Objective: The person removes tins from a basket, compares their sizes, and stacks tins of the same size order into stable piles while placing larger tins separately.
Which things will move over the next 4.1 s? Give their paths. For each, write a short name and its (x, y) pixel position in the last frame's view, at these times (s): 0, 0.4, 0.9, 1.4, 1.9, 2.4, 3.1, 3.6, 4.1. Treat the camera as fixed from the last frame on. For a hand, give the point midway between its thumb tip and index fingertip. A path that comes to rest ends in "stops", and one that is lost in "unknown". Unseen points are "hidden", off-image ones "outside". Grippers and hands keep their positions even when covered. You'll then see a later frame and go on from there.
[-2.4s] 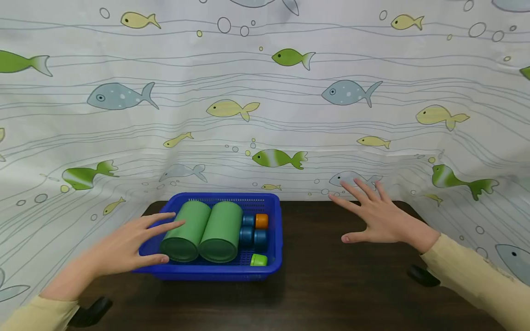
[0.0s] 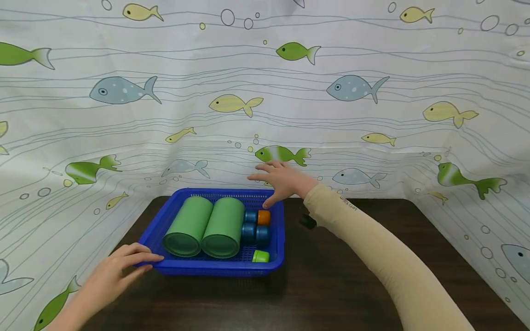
small blue tin: (251, 217) (251, 217) (251, 217) (251, 217) (251, 217) (249, 217) (249, 218) (253, 207) (268, 198)
right hand: (250, 193) (241, 195) (239, 197) (239, 206) (241, 211) (244, 217) (244, 219) (247, 207) (264, 200)

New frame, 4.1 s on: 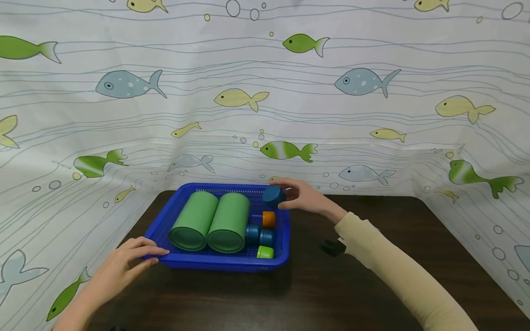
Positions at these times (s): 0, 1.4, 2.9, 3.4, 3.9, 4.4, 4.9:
small blue tin: (273, 195) (313, 220) (310, 245) stops
right hand: (269, 196) (309, 221) (305, 247) (305, 248) (305, 248) (306, 248) (307, 242)

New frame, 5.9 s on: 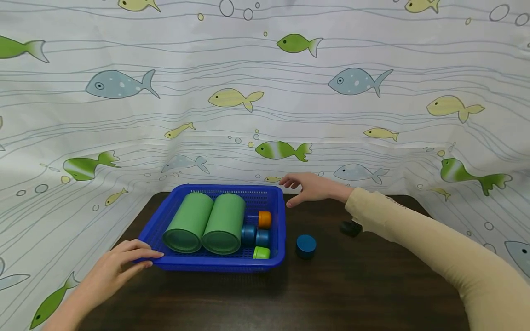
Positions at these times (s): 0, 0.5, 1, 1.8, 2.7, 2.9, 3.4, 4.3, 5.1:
small orange tin: (264, 220) (264, 220) (264, 220) (264, 220) (259, 218) (259, 219) (258, 219) (256, 218) (256, 198)
right hand: (279, 195) (262, 194) (253, 201) (254, 216) (254, 220) (254, 220) (254, 220) (253, 219) (249, 200)

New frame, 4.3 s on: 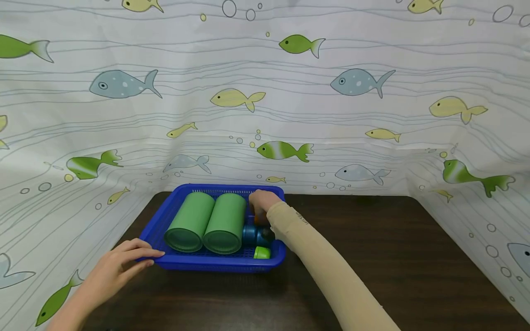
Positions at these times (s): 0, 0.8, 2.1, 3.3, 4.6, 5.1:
small orange tin: (258, 218) (258, 198) (304, 219) (308, 238) stops
right hand: (254, 219) (250, 200) (298, 222) (302, 239) (293, 227) (266, 212)

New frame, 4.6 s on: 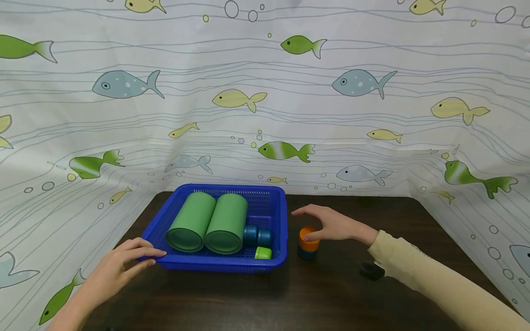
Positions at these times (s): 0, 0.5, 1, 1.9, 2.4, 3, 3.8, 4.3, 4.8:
small blue tin: (250, 235) (250, 235) (250, 235) (250, 235) (250, 235) (253, 223) (277, 204) (299, 211) (309, 220)
right hand: (294, 228) (267, 212) (252, 217) (247, 230) (243, 232) (246, 223) (273, 206) (293, 212) (304, 221)

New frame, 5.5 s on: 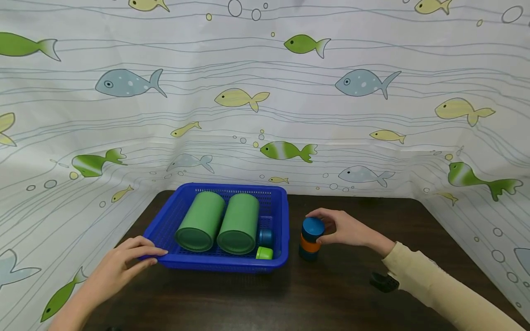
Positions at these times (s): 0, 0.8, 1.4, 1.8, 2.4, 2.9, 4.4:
large green tin: (238, 223) (238, 223) (238, 223) (238, 223) (227, 223) stops
right hand: (308, 230) (298, 221) (263, 221) (258, 230) (252, 234) (255, 239) (251, 232)

